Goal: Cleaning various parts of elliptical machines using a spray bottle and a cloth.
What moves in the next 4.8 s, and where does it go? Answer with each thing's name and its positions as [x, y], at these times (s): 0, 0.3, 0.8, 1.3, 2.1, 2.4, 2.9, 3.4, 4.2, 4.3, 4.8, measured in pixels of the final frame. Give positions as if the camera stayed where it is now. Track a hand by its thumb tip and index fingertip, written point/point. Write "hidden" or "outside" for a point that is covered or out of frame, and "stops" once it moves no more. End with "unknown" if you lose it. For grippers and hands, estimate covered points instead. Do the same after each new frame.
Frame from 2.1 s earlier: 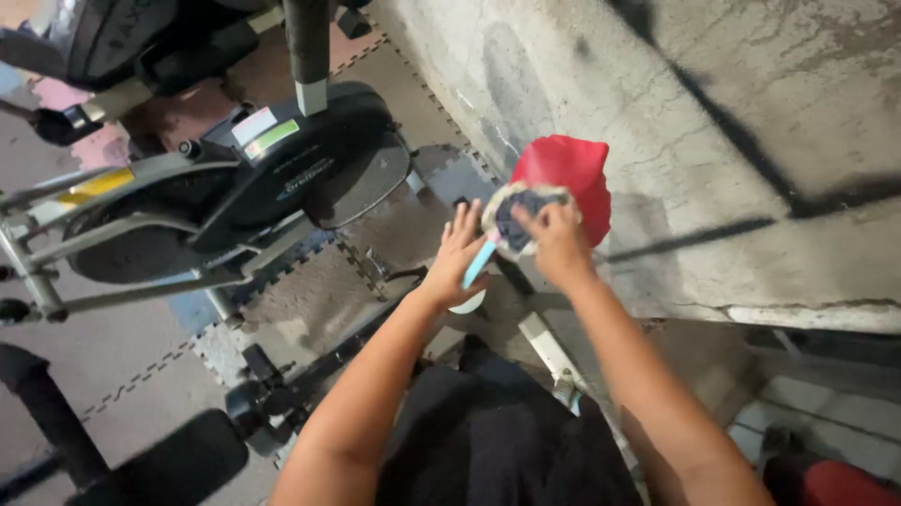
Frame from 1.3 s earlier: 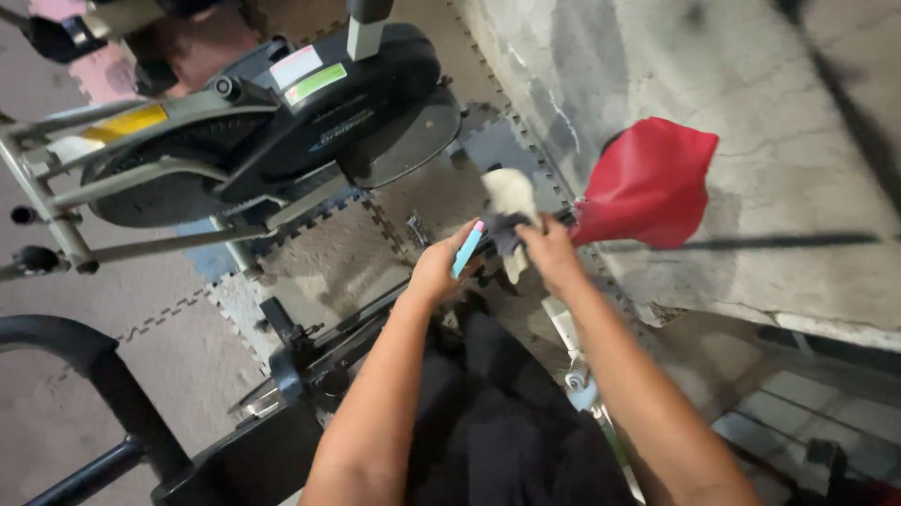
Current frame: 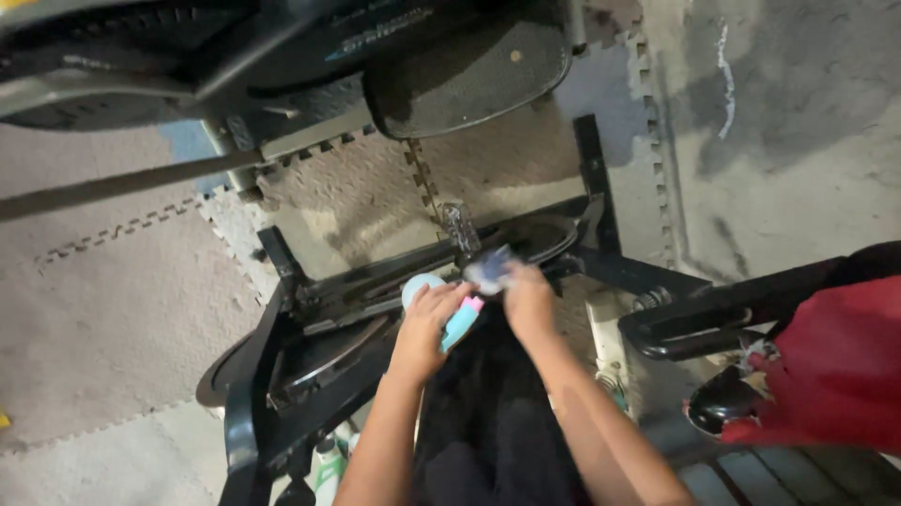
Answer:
white spray bottle with blue and pink nozzle: [445, 312] [446, 317] [427, 340] [444, 429] outside outside outside outside outside outside outside
grey and cream cloth: [490, 271] [571, 244] [474, 304] [535, 358] outside outside outside outside outside outside [142, 421]
left hand: [454, 329]/[471, 287] [459, 333]/[476, 292] [449, 350]/[451, 304] [476, 438]/[475, 387] outside outside outside outside outside outside outside
right hand: [517, 282]/[509, 265] [560, 264]/[570, 239] [481, 323]/[468, 306] [556, 367]/[547, 342] outside outside outside outside outside outside [225, 460]/[187, 424]

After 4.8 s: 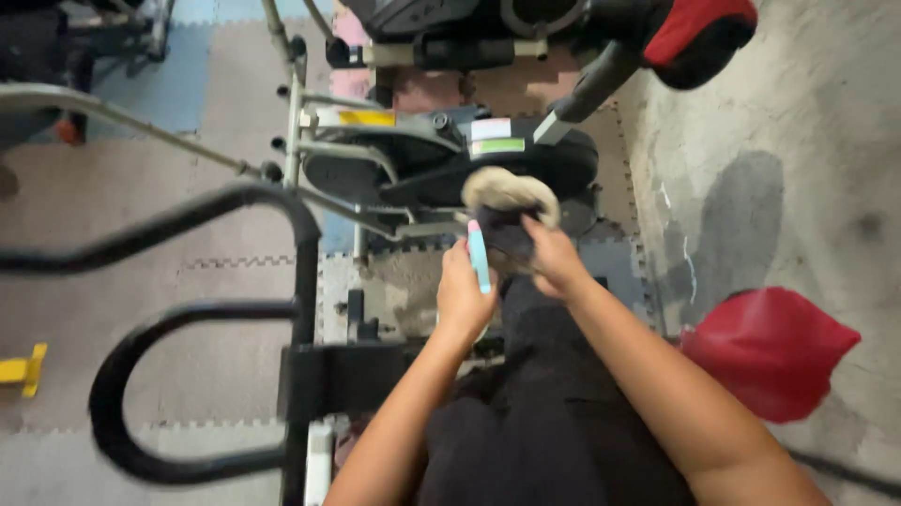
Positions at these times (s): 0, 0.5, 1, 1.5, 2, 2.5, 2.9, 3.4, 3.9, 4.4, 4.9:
white spray bottle with blue and pink nozzle: [479, 274] [498, 262] [499, 247] [479, 256] [470, 249] [470, 248] [476, 243] [475, 237] [472, 237] [473, 236] [466, 246]
grey and cream cloth: [510, 214] [537, 219] [554, 200] [550, 231] [546, 225] [546, 207] [493, 219] [567, 206] [496, 214] [568, 222] [507, 223]
left hand: [489, 270]/[463, 237] [511, 255]/[502, 229] [512, 249]/[510, 222] [503, 259]/[498, 241] [496, 244]/[494, 245] [494, 245]/[492, 242] [491, 245]/[486, 232] [490, 237]/[485, 223] [485, 239]/[479, 221] [484, 237]/[477, 219] [477, 244]/[468, 232]
right hand: [527, 220]/[509, 223] [552, 213]/[531, 211] [566, 195]/[551, 191] [554, 229]/[547, 231] [548, 225]/[546, 226] [549, 223]/[544, 204] [488, 243]/[471, 230] [575, 224]/[555, 212] [499, 229]/[489, 219] [548, 238]/[557, 219] [514, 220]/[508, 222]

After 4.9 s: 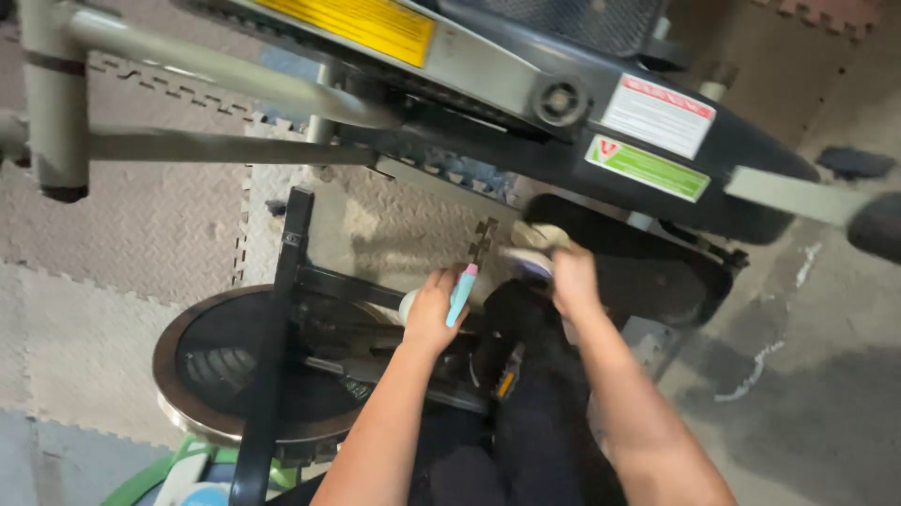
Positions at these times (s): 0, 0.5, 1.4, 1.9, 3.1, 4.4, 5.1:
white spray bottle with blue and pink nozzle: [445, 301] [428, 299] [453, 318] [529, 332] outside hidden hidden
grey and cream cloth: [538, 249] [456, 182] [504, 257] [697, 304] outside hidden hidden
left hand: [465, 305]/[459, 272] [448, 306]/[438, 263] [474, 325]/[470, 282] [552, 345]/[568, 296] outside unknown
right hand: [552, 251]/[539, 244] [456, 203]/[453, 170] [519, 271]/[508, 259] [701, 345]/[676, 310] outside unknown

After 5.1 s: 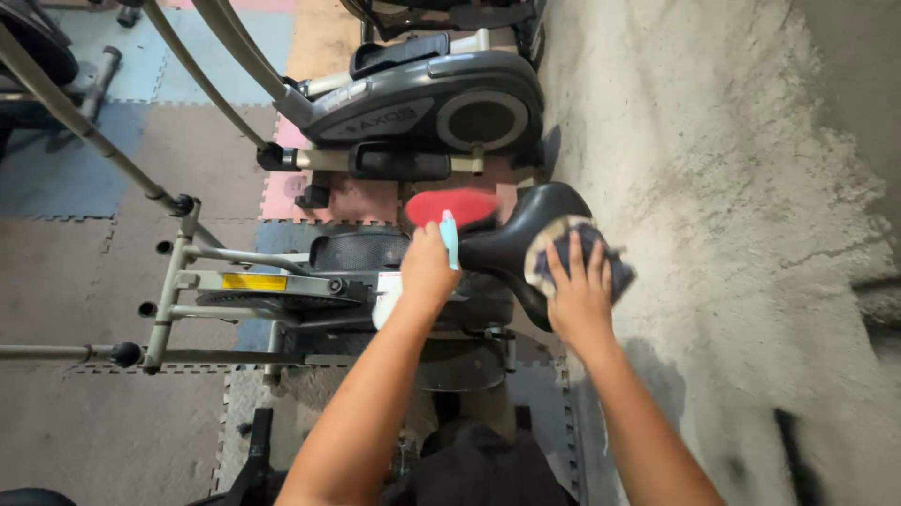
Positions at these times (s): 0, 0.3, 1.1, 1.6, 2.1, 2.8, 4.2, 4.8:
white spray bottle with blue and pink nozzle: [425, 267] [429, 263] [435, 250] [430, 245] [434, 247] [441, 252] [438, 262] [475, 238]
grey and cream cloth: [574, 259] [554, 198] [556, 262] [537, 173] [599, 201] [573, 239] [531, 201] [560, 265]
red and black mesh seat cover: [450, 211] [404, 247] [437, 216] [444, 207] [447, 212] [440, 224] [435, 215] [457, 170]
left hand: [444, 249]/[432, 226] [449, 248]/[435, 233] [474, 235]/[446, 215] [469, 234]/[443, 215] [474, 238]/[447, 218] [477, 242]/[451, 220] [460, 237]/[446, 225] [485, 240]/[487, 204]
right hand: [555, 290]/[550, 241] [526, 213]/[523, 172] [553, 317]/[532, 271] [533, 184]/[517, 162] [593, 207]/[595, 209] [565, 273]/[558, 224] [499, 226]/[482, 196] [576, 316]/[548, 267]

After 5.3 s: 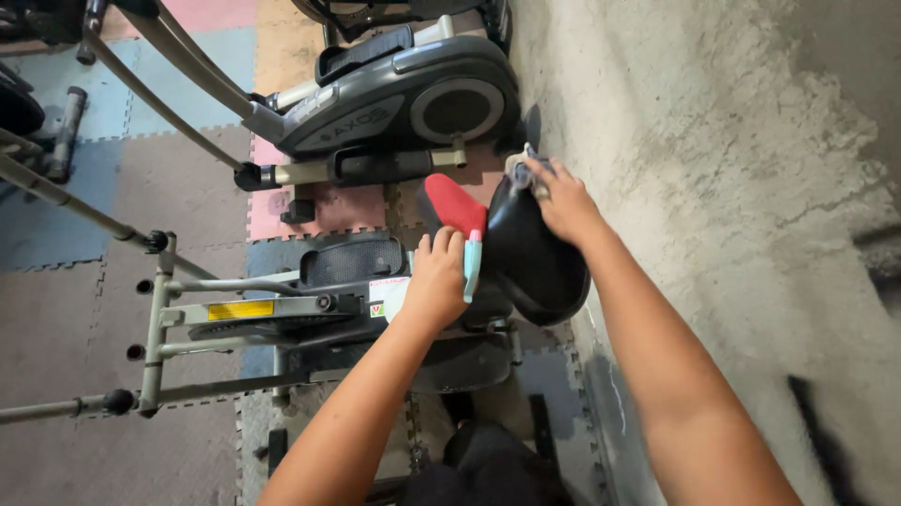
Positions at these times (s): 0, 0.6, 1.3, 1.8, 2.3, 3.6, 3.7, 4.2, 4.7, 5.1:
white spray bottle with blue and pink nozzle: [458, 274] [458, 280] [399, 296] [451, 249] [451, 289] [338, 387] [334, 376] [338, 365] [357, 376] [349, 371]
grey and cream cloth: [527, 173] [603, 245] [485, 311] [591, 294] [606, 288] [416, 293] [412, 264] [380, 304] [399, 321] [363, 319]
red and black mesh seat cover: [453, 207] [456, 208] [447, 217] [585, 199] [541, 232] [524, 280] stops
left hand: [471, 280]/[462, 238] [475, 282]/[466, 240] [432, 283]/[438, 251] [461, 265]/[483, 220] [469, 298]/[476, 254] [351, 391]/[344, 361] [344, 376]/[337, 351] [348, 362]/[337, 340] [372, 368]/[363, 344] [362, 356]/[356, 345]
right hand: [540, 194]/[528, 157] [594, 238]/[594, 261] [497, 252]/[495, 282] [642, 204]/[598, 186] [587, 252]/[623, 233] [414, 294]/[417, 293] [408, 280]/[416, 268] [386, 332]/[365, 316] [401, 318]/[398, 311] [378, 328]/[368, 323]

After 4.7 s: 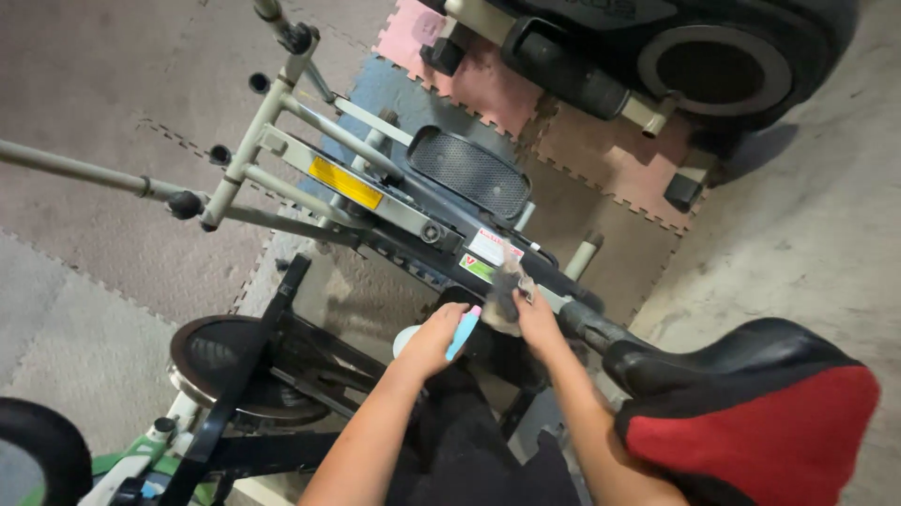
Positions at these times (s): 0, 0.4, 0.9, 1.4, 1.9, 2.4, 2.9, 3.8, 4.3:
white spray bottle with blue and pink nozzle: [445, 337] [446, 338] [463, 317] [509, 316] [463, 347] [399, 291] [381, 242] [383, 253] [356, 261]
grey and cream cloth: [507, 292] [492, 289] [528, 295] [592, 281] [527, 312] [500, 257] [468, 198] [463, 216] [490, 240]
left hand: [465, 339]/[468, 307] [469, 331]/[469, 313] [472, 330]/[484, 295] [507, 343]/[541, 300] [474, 351]/[490, 311] [406, 301]/[412, 265] [391, 250]/[399, 221] [398, 262]/[401, 230] [366, 259]/[357, 227]
right hand: [513, 293]/[511, 279] [503, 313]/[494, 298] [499, 325]/[509, 294] [570, 307]/[558, 286] [513, 332]/[522, 303] [492, 271]/[497, 262] [458, 222]/[453, 206] [479, 243]/[465, 223] [485, 254]/[500, 246]

